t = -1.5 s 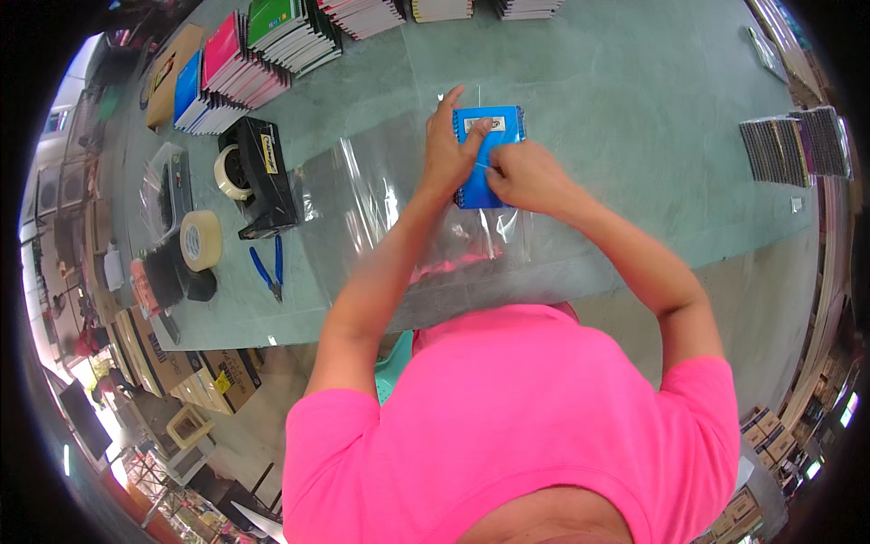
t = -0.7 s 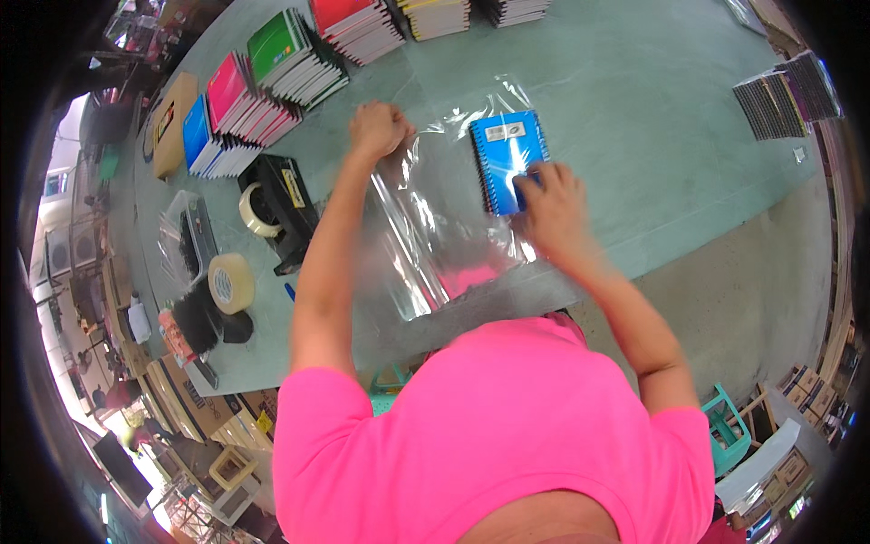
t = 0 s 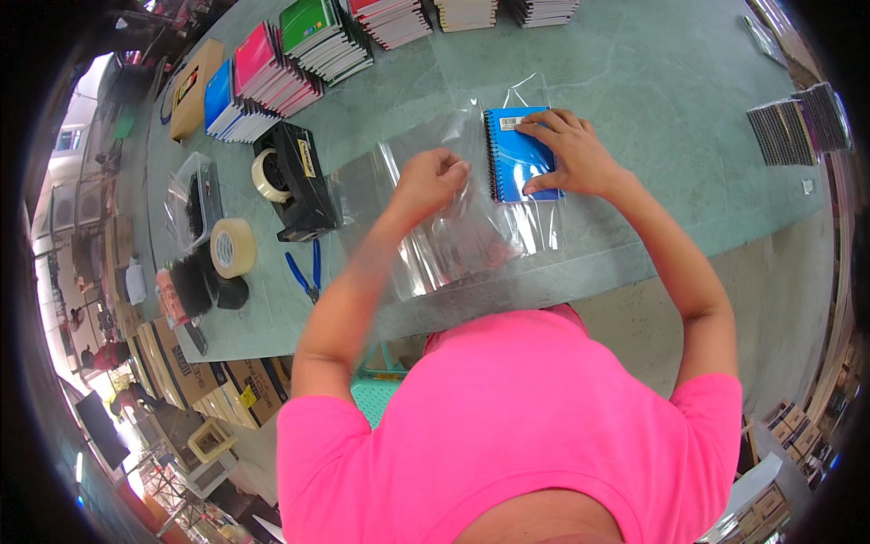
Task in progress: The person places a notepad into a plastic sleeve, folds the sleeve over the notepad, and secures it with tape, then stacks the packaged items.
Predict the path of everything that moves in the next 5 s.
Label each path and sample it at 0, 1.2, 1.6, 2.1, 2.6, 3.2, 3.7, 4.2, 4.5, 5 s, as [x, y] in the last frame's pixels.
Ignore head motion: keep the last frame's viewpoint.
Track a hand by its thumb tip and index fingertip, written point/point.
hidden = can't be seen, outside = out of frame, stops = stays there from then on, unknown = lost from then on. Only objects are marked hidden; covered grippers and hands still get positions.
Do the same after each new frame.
bundle of spiral notepads: [523, 155] [517, 140] [528, 148] [540, 142] [525, 155] [518, 152] [492, 167] stops
clear plastic sleeve: [492, 170] [516, 151] [527, 157] [535, 155] [524, 163] [519, 162] [493, 170] [488, 174] [491, 178] [490, 165]
left hand: [464, 169]/[458, 174] [549, 189]/[526, 174] [274, 209]/[289, 218] [314, 236]/[320, 242] [533, 141]/[510, 137] [510, 166]/[461, 116] [497, 218]/[476, 140] [441, 229]/[428, 195] [475, 210]/[487, 187] [470, 164]/[463, 140]
right hand: [530, 189]/[520, 128] [550, 161]/[528, 143] [544, 151]/[540, 133] [546, 151]/[542, 107] [524, 164]/[527, 114] [523, 154]/[542, 109] [488, 208]/[501, 135] [521, 212]/[509, 180] [512, 202]/[498, 177] [501, 176]/[491, 142]

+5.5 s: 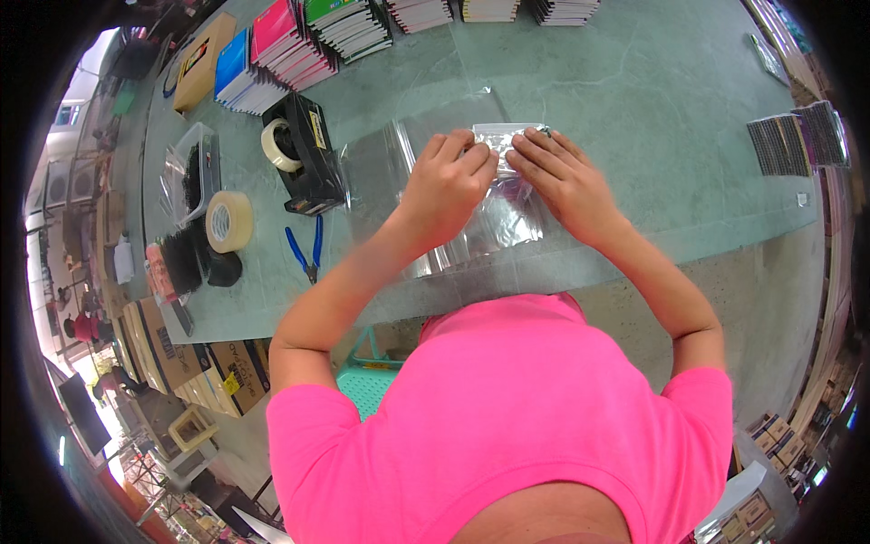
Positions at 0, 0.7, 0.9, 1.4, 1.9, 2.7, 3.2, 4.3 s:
bundle of spiral notepads: [504, 154] [502, 153] [510, 153] [510, 155] [505, 154] [511, 154] [510, 154] [484, 117]
clear plastic sleeve: [504, 158] [501, 158] [508, 158] [511, 159] [504, 160] [510, 157] [510, 156] [462, 117]
left hand: [485, 179]/[491, 158] [293, 172]/[297, 185] [305, 199]/[310, 206] [272, 181]/[267, 195] [308, 210]/[316, 210] [515, 153]/[482, 158] [502, 167]/[462, 145] [457, 207]/[427, 168]
right hand: [536, 182]/[513, 154] [545, 168]/[521, 154] [552, 162]/[528, 151] [542, 170]/[518, 153] [546, 160]/[527, 149] [529, 169]/[526, 148] [529, 167]/[524, 142] [498, 142]/[511, 83]

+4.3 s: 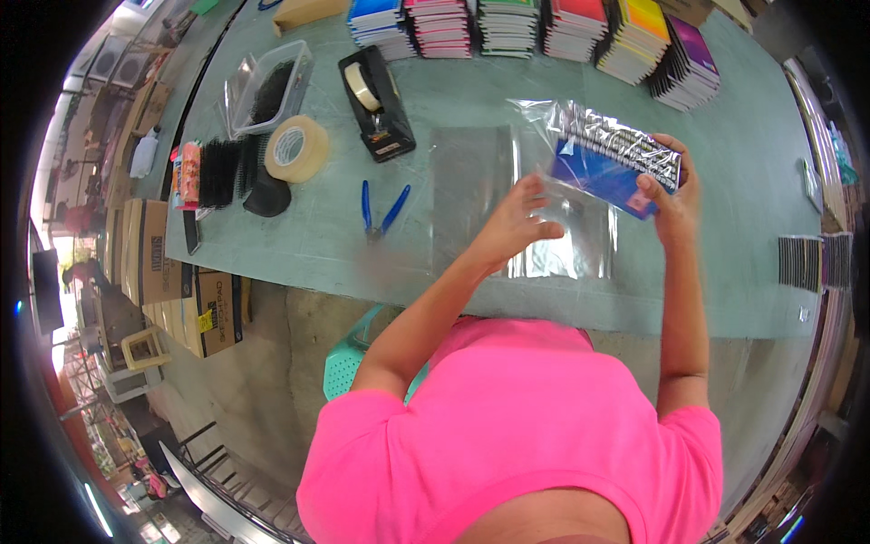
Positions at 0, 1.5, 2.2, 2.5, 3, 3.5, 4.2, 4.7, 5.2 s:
bundle of spiral notepads: [616, 159] [565, 184] [577, 189] [599, 185] [570, 186] [566, 187] [583, 193] stops
clear plastic sleeve: [598, 151] [565, 184] [577, 189] [598, 187] [570, 186] [566, 187] [580, 196] stops
left hand: [560, 224]/[538, 179] [544, 211]/[568, 198] [548, 216]/[557, 209] [591, 186]/[602, 179] [527, 266]/[552, 253] [560, 186]/[590, 165] [568, 179]/[574, 177] [563, 157]/[575, 141] [579, 199]/[575, 140]
right hand: [626, 184]/[642, 142] [566, 220]/[588, 162] [596, 229]/[601, 197] [588, 223]/[581, 196] [587, 225]/[583, 196] [585, 225]/[581, 190] [584, 221]/[577, 200] [590, 220]/[585, 200] [582, 215]/[587, 201]

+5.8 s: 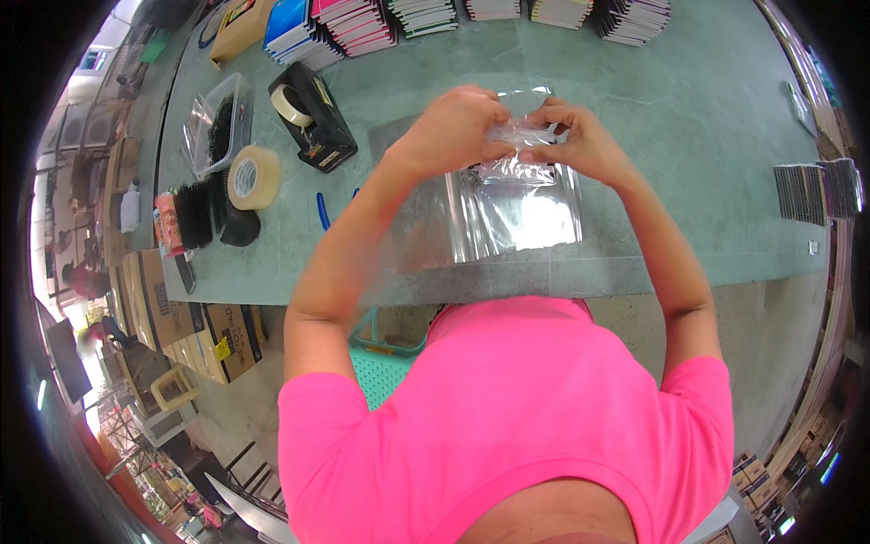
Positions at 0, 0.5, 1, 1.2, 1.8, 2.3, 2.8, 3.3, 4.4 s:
bundle of spiral notepads: [518, 152] [502, 160] [513, 162] [512, 158] [521, 157] [511, 148] [518, 149] [507, 159] [505, 159]
clear plastic sleeve: [518, 150] [502, 160] [513, 162] [512, 161] [521, 162] [511, 148] [518, 146] [507, 159] [505, 159]
left hand: [500, 151]/[499, 126] [497, 186]/[497, 177] [502, 190]/[482, 145] [496, 201]/[490, 157] [504, 177]/[508, 153] [498, 150]/[479, 102] [490, 149]/[493, 134] [492, 186]/[498, 173] [315, 135]/[315, 143]
right hand: [522, 161]/[519, 126] [535, 178]/[515, 161] [538, 184]/[540, 134] [534, 187]/[532, 160] [521, 184]/[519, 155] [519, 151]/[536, 111] [525, 145]/[521, 134] [537, 179]/[521, 168] [531, 172]/[502, 146]

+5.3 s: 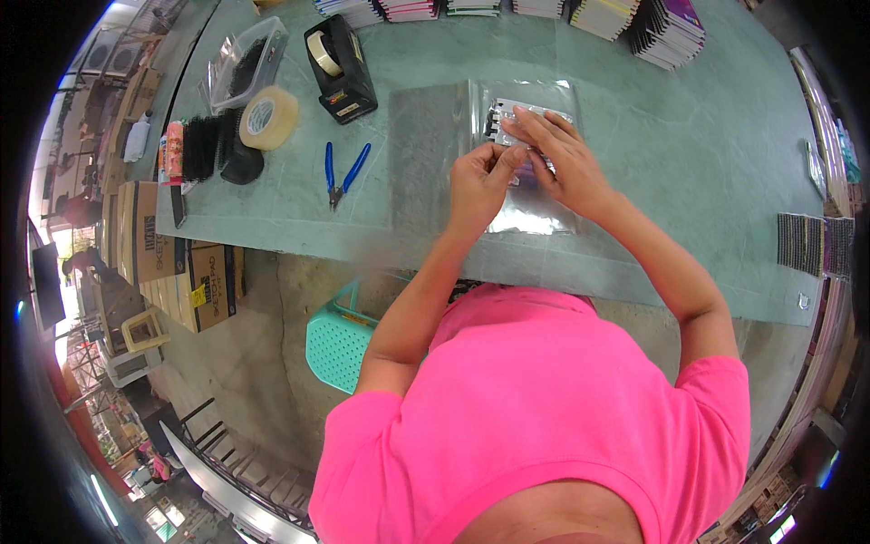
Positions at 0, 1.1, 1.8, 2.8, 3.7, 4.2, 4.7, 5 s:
bundle of spiral notepads: [523, 136] [529, 134] [537, 141] [698, 221] hidden hidden hidden hidden
clear plastic sleeve: [523, 136] [529, 134] [537, 141] [698, 221] hidden hidden hidden hidden
left hand: [516, 150]/[512, 165] [318, 124]/[309, 126] [531, 126]/[496, 101] [645, 307]/[667, 293] [802, 206]/[808, 143] outside outside outside
right hand: [532, 159]/[515, 112] [550, 107]/[531, 111] [555, 110]/[536, 110] [674, 238]/[719, 208] [754, 172]/[759, 149] [592, 91]/[589, 71] [481, 80]/[479, 65] outside

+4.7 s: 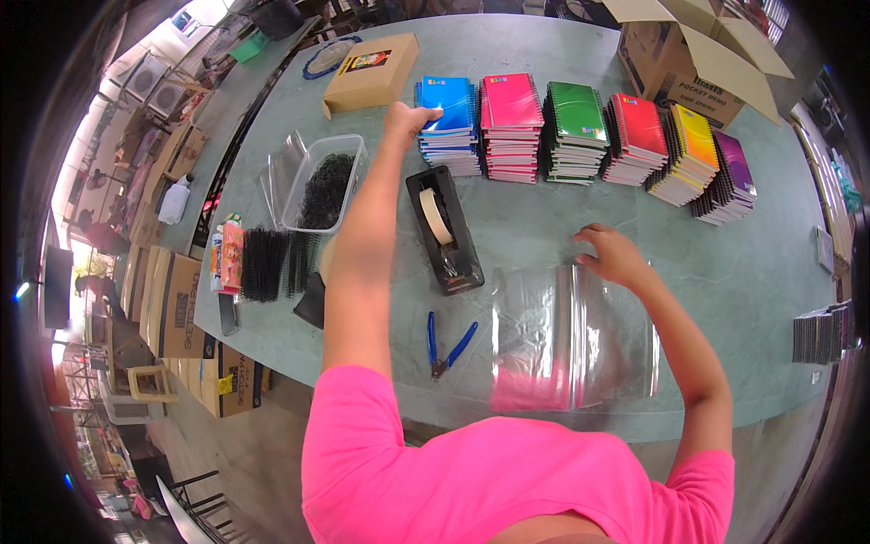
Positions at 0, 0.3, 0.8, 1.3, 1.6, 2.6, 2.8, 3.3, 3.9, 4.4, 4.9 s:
blue spiral notepad: [444, 103] [564, 151] [594, 237] [589, 250] [606, 262] [622, 214] [616, 209] [621, 191] [618, 253] hidden hidden
pink spiral notepad: [511, 101] [511, 101] [615, 174] [622, 229] [612, 255] [620, 222] [614, 215] [602, 231] [627, 258] [646, 281] [680, 275]
green spiral notepad: [576, 112] [576, 112] [576, 112] [621, 108] [635, 234] [616, 229] [610, 224] [625, 234] [643, 275] [663, 278] [682, 280]
green spiral notepad: hidden hidden hidden [600, 120] [600, 120] [600, 120] [600, 120] [606, 116] [692, 237] [688, 267] [702, 287]
red spiral notepad: [639, 124] [639, 124] [639, 124] [639, 124] [639, 124] [639, 124] [639, 124] [639, 124] [639, 124] [698, 200] [713, 282]
yellow spiral notepad: [695, 136] [695, 136] [695, 136] [695, 136] [695, 136] [695, 136] [695, 136] [695, 136] [695, 136] [695, 136] [740, 168]
left hand: [436, 108]/[419, 117] [540, 126]/[522, 121] [570, 145]/[589, 138] [603, 125]/[613, 120] [629, 189]/[640, 177] [609, 235]/[603, 201] [608, 236]/[603, 212] [582, 131]/[588, 117] [645, 186]/[672, 189] [685, 232]/[688, 218] [723, 167]/[726, 162]
right hand: [581, 260]/[578, 241] [584, 171]/[574, 170] [618, 218]/[595, 213] [647, 244]/[618, 234] [652, 241]/[626, 230] [614, 231]/[624, 210] [607, 236]/[617, 216] [632, 224]/[616, 225] [669, 233]/[640, 234] [696, 252]/[673, 248] [724, 279]/[702, 265]

